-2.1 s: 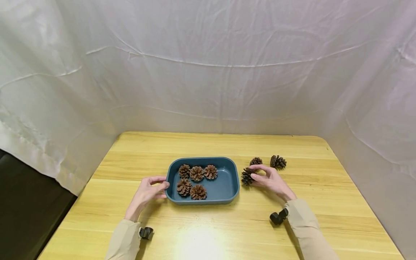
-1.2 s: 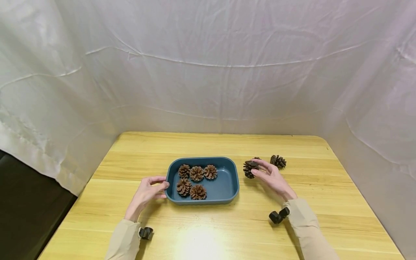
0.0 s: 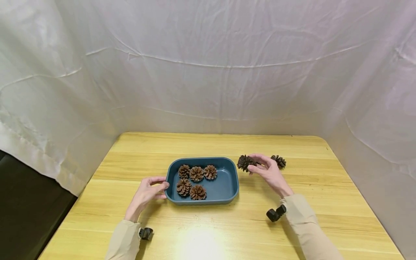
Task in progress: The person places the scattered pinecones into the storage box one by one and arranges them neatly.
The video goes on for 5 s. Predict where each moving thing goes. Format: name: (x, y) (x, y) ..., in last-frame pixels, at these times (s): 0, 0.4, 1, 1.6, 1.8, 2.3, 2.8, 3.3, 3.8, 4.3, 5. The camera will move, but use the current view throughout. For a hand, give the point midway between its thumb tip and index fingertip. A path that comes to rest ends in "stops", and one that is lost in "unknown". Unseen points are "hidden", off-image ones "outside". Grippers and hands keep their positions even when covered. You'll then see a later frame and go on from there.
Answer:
round brown pinecone: (245, 163) (241, 165) (234, 167) (231, 168) (229, 169) (224, 172) (220, 176) (216, 182) (215, 186) (215, 188) (214, 190)
right hand: (250, 162) (246, 164) (239, 164) (233, 161) (230, 162) (224, 167) (219, 172) (215, 178) (214, 182) stops

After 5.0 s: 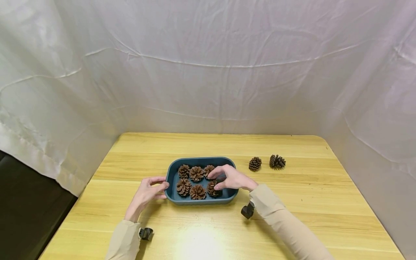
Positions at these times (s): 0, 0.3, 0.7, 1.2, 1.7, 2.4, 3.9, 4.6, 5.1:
small brown pinecone: (255, 164) (255, 164) (255, 164) (255, 164) (255, 164) (255, 164) (253, 164) (249, 161) (246, 158)
right hand: (212, 182) (213, 179) (216, 173) (231, 157) (256, 152) (259, 156) (257, 158) (252, 156) (249, 154)

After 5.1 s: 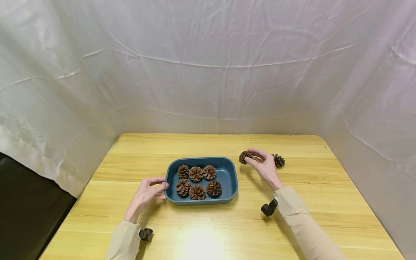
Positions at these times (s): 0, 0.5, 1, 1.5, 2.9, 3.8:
small brown pinecone: (245, 157) (241, 157) (235, 159) (230, 163) (226, 165) (221, 176)
right hand: (248, 154) (244, 153) (238, 155) (232, 160) (225, 164) (225, 163)

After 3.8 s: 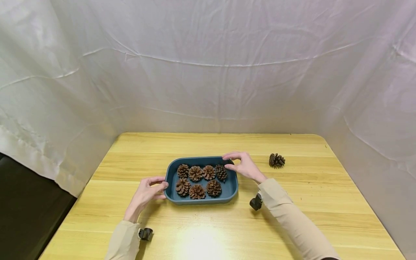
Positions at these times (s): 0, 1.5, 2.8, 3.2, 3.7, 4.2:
dark open-scaled pinecone: (277, 160) (277, 160) (279, 156) (279, 156) (278, 154) (278, 150)
right hand: (225, 163) (280, 146) (284, 154) (282, 155) (282, 153) (282, 150)

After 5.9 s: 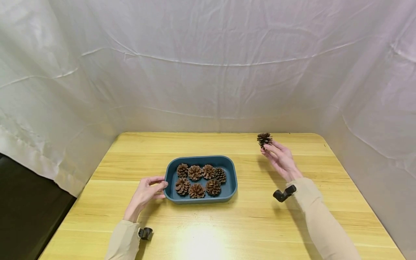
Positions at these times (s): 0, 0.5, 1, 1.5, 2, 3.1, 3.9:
dark open-scaled pinecone: (265, 140) (252, 144) (242, 153) (235, 162) (230, 171) (227, 185) (226, 186)
right hand: (269, 144) (259, 145) (248, 151) (240, 158) (234, 167) (227, 181) (230, 182)

